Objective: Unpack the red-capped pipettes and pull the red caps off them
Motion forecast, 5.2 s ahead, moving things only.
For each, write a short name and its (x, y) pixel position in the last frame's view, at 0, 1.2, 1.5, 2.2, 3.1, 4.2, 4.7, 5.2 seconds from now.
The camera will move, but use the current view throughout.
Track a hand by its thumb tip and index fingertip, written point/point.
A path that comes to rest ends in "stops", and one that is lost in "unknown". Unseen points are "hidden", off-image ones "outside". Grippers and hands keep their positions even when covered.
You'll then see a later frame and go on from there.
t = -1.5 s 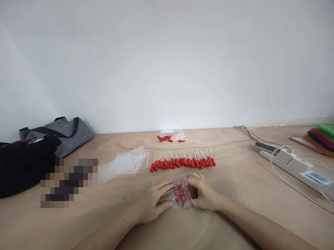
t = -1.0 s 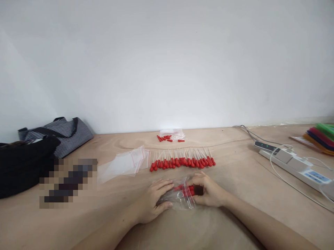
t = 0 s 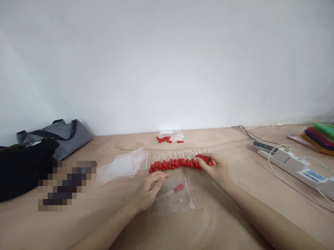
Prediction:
clear zip bag: (173, 197) (169, 196) (171, 199) (168, 195) (164, 195) (161, 194) (152, 203) (125, 166)
red-capped pipette: (178, 188) (178, 188) (177, 189) (206, 165) hidden hidden hidden hidden
left hand: (167, 180)/(172, 177) (151, 158)/(149, 160) (162, 199)/(167, 185) (159, 204)/(165, 190) (152, 158)/(152, 160) (156, 199)/(154, 192) (140, 202)/(141, 187) (117, 167)/(113, 167)
right hand: (199, 160)/(199, 157) (186, 194)/(183, 190) (189, 194)/(179, 190) (208, 164)/(209, 166) (187, 186)/(184, 183) (192, 185)/(184, 186) stops

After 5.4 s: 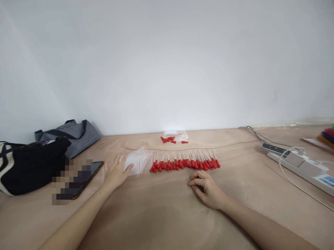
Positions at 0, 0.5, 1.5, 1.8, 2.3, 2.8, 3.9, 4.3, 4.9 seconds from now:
red pipette cap: hidden hidden (185, 161) (174, 183) (174, 184) (174, 185) (167, 178) (165, 177) (167, 179)
clear glass pipette tube: hidden hidden hidden (183, 182) (180, 185) (179, 186) (182, 175) (175, 180) (176, 181)
left hand: (130, 164)/(126, 155) (154, 193)/(160, 176) (183, 165)/(185, 164) (169, 184)/(174, 182) (174, 186)/(175, 187) (172, 185)/(172, 191) (166, 192)/(172, 180) (167, 192)/(172, 183) (170, 193)/(175, 184)
right hand: (194, 187)/(188, 187) (189, 209)/(179, 185) (192, 190)/(186, 185) (186, 185)/(183, 177) (180, 185)/(179, 186) (180, 187)/(180, 188) (187, 184)/(180, 183) (187, 193)/(176, 188) (180, 204)/(174, 196)

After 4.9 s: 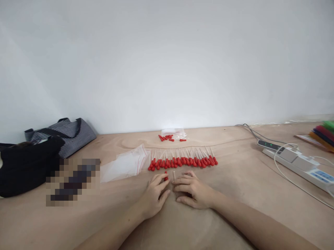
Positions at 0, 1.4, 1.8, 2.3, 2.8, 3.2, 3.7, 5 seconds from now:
red pipette cap: hidden (177, 159) (174, 178) (175, 184) (175, 188) (166, 180) (166, 176) (167, 175)
clear glass pipette tube: hidden hidden (181, 176) (180, 184) (178, 187) (174, 176) (179, 180) (179, 185)
left hand: (169, 191)/(174, 182) (179, 159)/(177, 160) (169, 179)/(171, 179) (176, 185)/(178, 180) (172, 187)/(176, 186) (165, 181)/(168, 180) (171, 181)/(166, 171) (166, 161)/(164, 163)
right hand: (178, 201)/(173, 193) (186, 180)/(181, 176) (184, 179)/(180, 171) (184, 183)/(176, 182) (184, 186)/(177, 188) (189, 182)/(174, 176) (183, 180)/(177, 180) (186, 179)/(181, 176)

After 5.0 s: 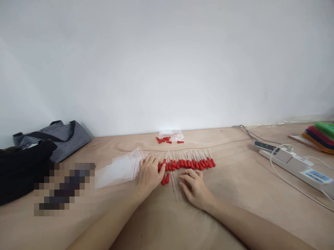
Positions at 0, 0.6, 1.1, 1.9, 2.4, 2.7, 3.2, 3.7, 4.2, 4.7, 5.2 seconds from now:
red pipette cap: (161, 165) (174, 182) (172, 190) (173, 191) (162, 185) (157, 182) (159, 178) (162, 178) stops
clear glass pipette tube: hidden (179, 182) (173, 189) (176, 189) (175, 177) (178, 179) (177, 182) (179, 190) stops
red pipette cap: hidden hidden hidden hidden hidden hidden hidden (191, 166) (184, 166) (175, 182) (177, 187)
clear glass pipette tube: hidden hidden hidden hidden hidden hidden hidden hidden (182, 153) (167, 181) (173, 186)
left hand: (163, 165)/(161, 166) (173, 186)/(174, 179) (172, 189)/(172, 189) (173, 189)/(170, 192) (161, 182)/(164, 183) (161, 179)/(159, 176) (158, 183)/(158, 181) (159, 183)/(159, 178) (160, 179)/(162, 177) (162, 178)/(157, 165) (171, 187)/(174, 186)
right hand: (183, 183)/(179, 180) (183, 182)/(178, 181) (183, 188)/(174, 187) (184, 189)/(174, 187) (187, 183)/(176, 178) (184, 179)/(180, 178) (179, 182)/(173, 177) (190, 167)/(187, 163) (190, 168)/(184, 165) (187, 184)/(178, 186) (179, 187)/(175, 185)

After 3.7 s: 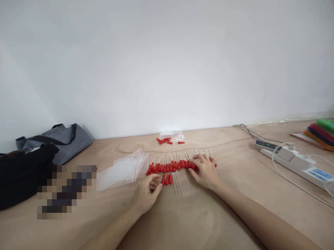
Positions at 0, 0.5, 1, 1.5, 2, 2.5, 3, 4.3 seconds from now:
red pipette cap: (192, 166) (185, 166) (177, 183) (179, 188) (180, 194) (182, 196) (198, 175) hidden
clear glass pipette tube: hidden (183, 154) (168, 182) (174, 187) (175, 195) (176, 196) (169, 185) hidden
left hand: (161, 184)/(161, 179) (162, 180)/(163, 178) (163, 179)/(159, 166) (173, 188)/(176, 187) (171, 192)/(172, 197) (171, 193)/(172, 199) (166, 186)/(168, 188) (170, 185)/(173, 183)
right hand: (191, 167)/(188, 163) (191, 168)/(185, 165) (188, 185)/(180, 187) (180, 188)/(177, 185) (187, 192)/(183, 196) (189, 195)/(181, 197) (198, 173)/(196, 173) (182, 171)/(185, 178)

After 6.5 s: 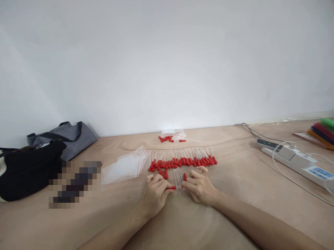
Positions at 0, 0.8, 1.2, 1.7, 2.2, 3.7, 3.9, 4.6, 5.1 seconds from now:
red pipette cap: (185, 177) (185, 177) (185, 177) (186, 179) (200, 172) (199, 172) (199, 172) (199, 172) hidden
red pipette cap: (173, 187) (147, 177) (153, 181) (152, 181) (150, 182) (150, 182) (150, 182) (150, 182) hidden
clear glass pipette tube: (180, 187) (185, 181) (183, 183) stops
red pipette cap: hidden hidden hidden hidden hidden (173, 190) (176, 193) (177, 197) (155, 175)
clear glass pipette tube: hidden hidden hidden hidden hidden (181, 186) (182, 192) (183, 197) (192, 179)
left hand: (173, 188)/(171, 191) (153, 175)/(153, 173) (153, 173)/(153, 172) (161, 185)/(160, 183) (176, 196)/(170, 193) (177, 189)/(175, 189) (178, 194)/(174, 195) (174, 196)/(174, 199) (155, 176)/(157, 174)
right hand: (184, 186)/(183, 188) (188, 175)/(186, 179) (186, 177)/(185, 178) (186, 183)/(183, 175) (202, 175)/(198, 169) (185, 186)/(177, 185) (187, 191)/(178, 191) (185, 194)/(182, 197) (197, 170)/(192, 172)

